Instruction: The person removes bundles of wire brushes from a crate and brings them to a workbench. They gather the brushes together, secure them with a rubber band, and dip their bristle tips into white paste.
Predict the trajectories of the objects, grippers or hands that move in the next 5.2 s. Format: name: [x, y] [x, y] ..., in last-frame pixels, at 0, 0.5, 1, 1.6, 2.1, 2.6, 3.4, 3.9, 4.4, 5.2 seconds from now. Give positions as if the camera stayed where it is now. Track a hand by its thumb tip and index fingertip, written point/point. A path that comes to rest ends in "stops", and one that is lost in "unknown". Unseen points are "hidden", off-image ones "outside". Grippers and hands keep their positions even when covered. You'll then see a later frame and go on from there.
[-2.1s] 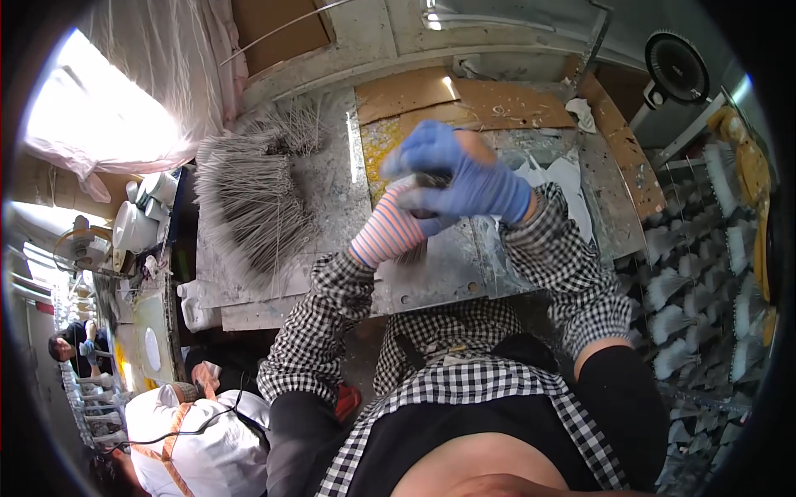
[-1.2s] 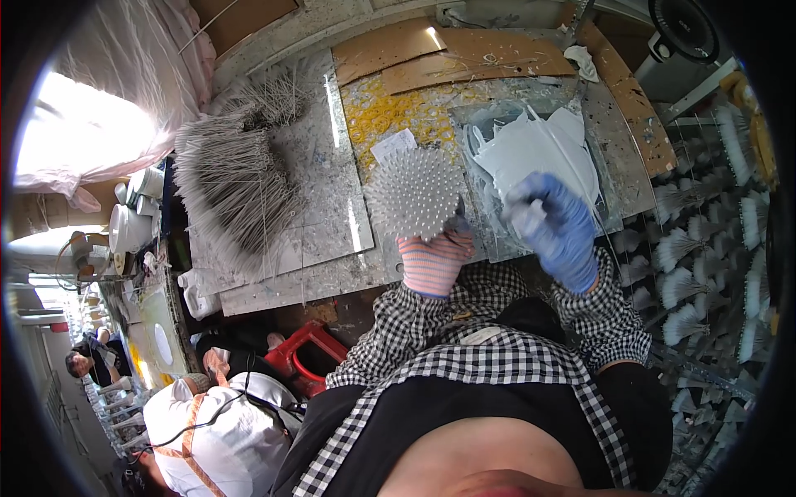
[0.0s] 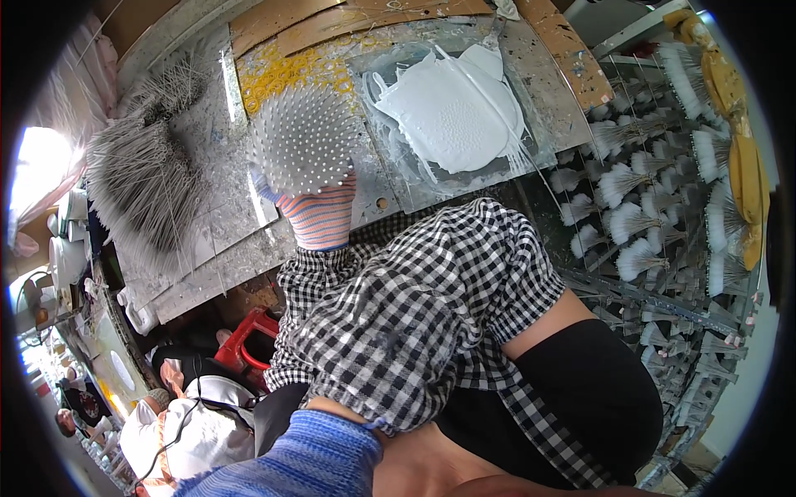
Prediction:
rubber-banded bundle of wire brushes: [305, 140] [269, 165] [285, 146] [326, 120] [367, 100] [412, 73] [444, 88] [398, 44] [239, 221] [51, 211]
left hand: [268, 160]/[288, 120] [248, 158]/[261, 131] [298, 155]/[286, 105] [323, 115]/[327, 75] [371, 74]/[375, 33] [425, 76]/[427, 43] [426, 108]/[427, 70] [404, 74]/[392, 39] [203, 193]/[240, 168] [49, 179]/[43, 176]
right hand: outside [318, 255]/[297, 250] [340, 173]/[339, 147] [369, 145]/[374, 131] [388, 121]/[398, 97] [407, 109]/[416, 92] [413, 116]/[418, 102] [426, 104]/[430, 90] unknown

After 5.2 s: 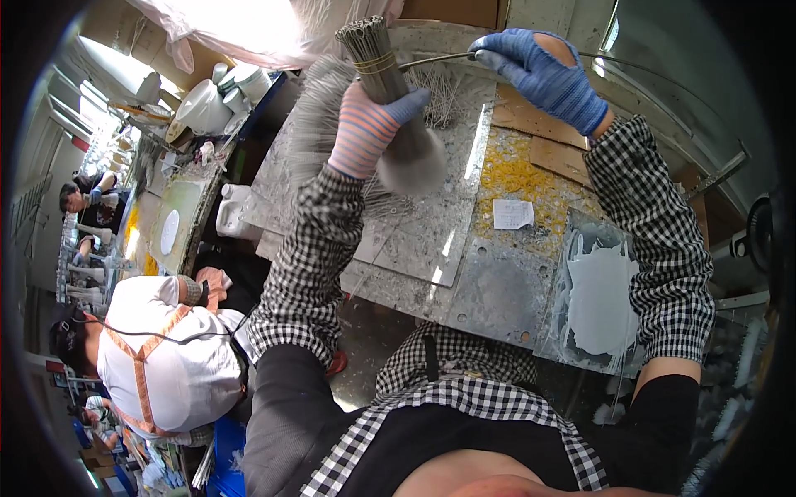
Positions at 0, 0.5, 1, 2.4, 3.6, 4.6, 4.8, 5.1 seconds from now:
rubber-banded bundle of wire brushes: [392, 106] [591, 112] hidden hidden hidden hidden hidden hidden
loose bundle of wire brushes: hidden hidden [352, 191] [359, 224] [416, 209] [489, 223] [504, 226] [498, 227]
left hand: [425, 96]/[403, 77] [518, 227]/[511, 166] [347, 204]/[346, 173] [357, 225]/[360, 212] [411, 240]/[419, 217] [524, 246]/[537, 222] [525, 242]/[524, 219] [513, 277]/[508, 241]
right hand: [487, 60]/[482, 45] [595, 37]/[610, 21] [612, 64]/[630, 42] [360, 201]/[357, 197] [432, 224]/[451, 153] [483, 279]/[473, 225] [499, 279]/[519, 200] [478, 283]/[506, 241]

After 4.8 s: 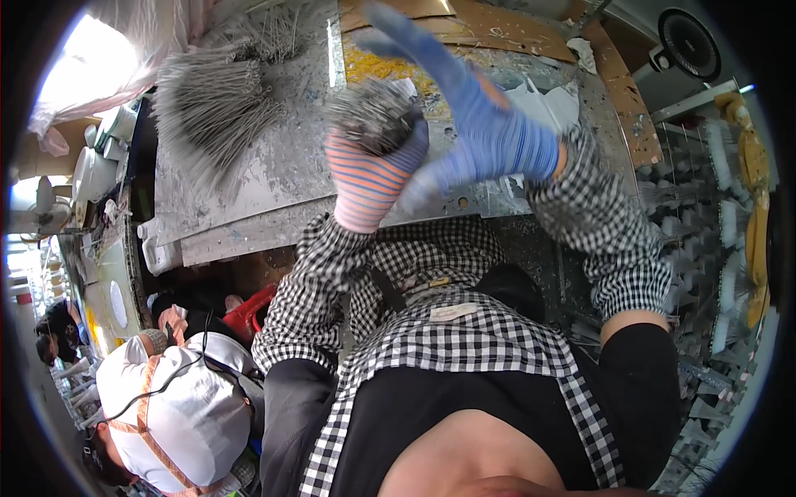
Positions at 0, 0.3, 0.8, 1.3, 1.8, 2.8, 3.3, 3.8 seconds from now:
loose bundle of wire brushes: [373, 118] [382, 123] [422, 213] [411, 207] [407, 198] [423, 237] [380, 201] [425, 229]
left hand: [415, 126]/[398, 96] [427, 178]/[403, 135] [409, 206]/[405, 162] [420, 265]/[416, 242] [402, 259]/[402, 257] [408, 246]/[431, 236] [418, 251]/[434, 242] [456, 294]/[433, 251]
right hand: [389, 198]/[357, 69] [391, 203]/[405, 136] [415, 208]/[411, 166] [424, 276]/[417, 240] [428, 254]/[427, 249] [422, 287]/[424, 225] [414, 293]/[412, 223] [434, 282]/[431, 251]

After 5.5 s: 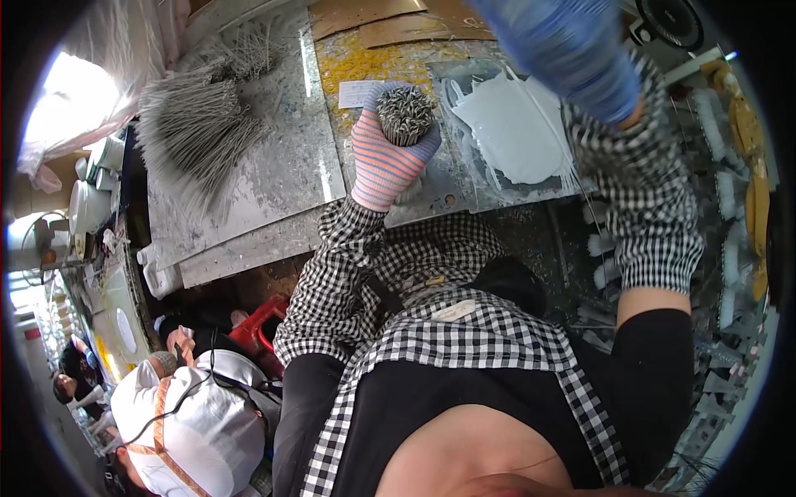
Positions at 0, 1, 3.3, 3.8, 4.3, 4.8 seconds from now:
loose bundle of wire brushes: [405, 122] [453, 168] [415, 235] [407, 212] [417, 210] [402, 251]
left hand: [440, 127]/[416, 93] [432, 159]/[433, 128] [414, 269]/[424, 256] [429, 269]/[435, 254] [421, 242]/[443, 244] [395, 251]/[390, 187]
right hand: [456, 31]/outside [451, 177]/[357, 118] [422, 286]/[417, 265] [430, 283]/[418, 263] [430, 280]/[427, 233] [427, 306]/[424, 260]

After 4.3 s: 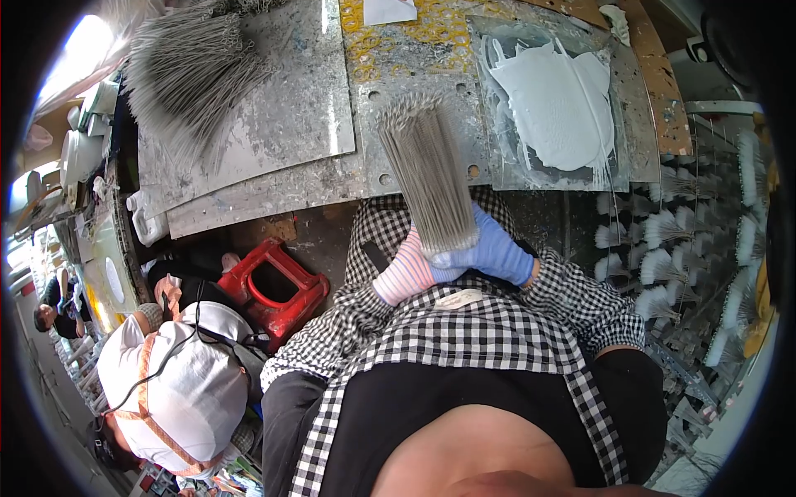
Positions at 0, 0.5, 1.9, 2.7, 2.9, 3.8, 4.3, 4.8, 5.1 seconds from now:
loose bundle of wire brushes: [429, 176] [410, 225] [451, 97] [430, 104] [419, 87] [516, 112] [548, 125] stops
left hand: [430, 213]/[455, 218] [405, 235]/[403, 150] [538, 144]/[528, 52] [473, 109]/[448, 71] [454, 114]/[432, 65] [552, 106]/[575, 88] [602, 120]/[606, 98] [604, 108]/[601, 99] [607, 106]/[601, 93]
right hand: [438, 263]/[438, 204] [430, 287]/[431, 234] [424, 180]/[407, 84] [382, 160]/[395, 94] [374, 140]/[376, 93] [465, 118]/[479, 91] [539, 108]/[568, 79] stops

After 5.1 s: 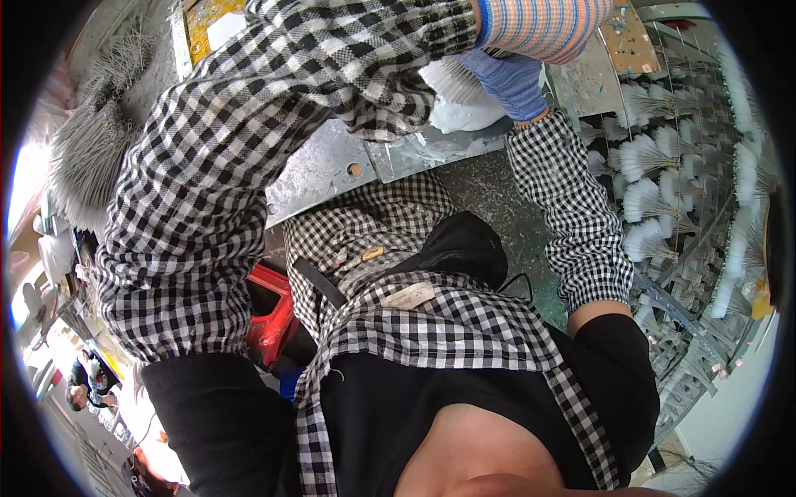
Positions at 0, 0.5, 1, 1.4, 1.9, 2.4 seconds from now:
loose bundle of wire brushes: [458, 80] [456, 84] [463, 88] [462, 93] [540, 50] [196, 143]
left hand: [528, 33]/[516, 17] [529, 41]/[522, 27] [543, 58]/[541, 35] [544, 46]/[541, 29] [551, 104]/outside [253, 149]/[252, 129]
right hand: [444, 62]/[472, 17] [440, 66]/[470, 25] [448, 70]/[479, 36] [447, 70]/[478, 35] [421, 70]/[426, 7] [288, 33]/[281, 24]

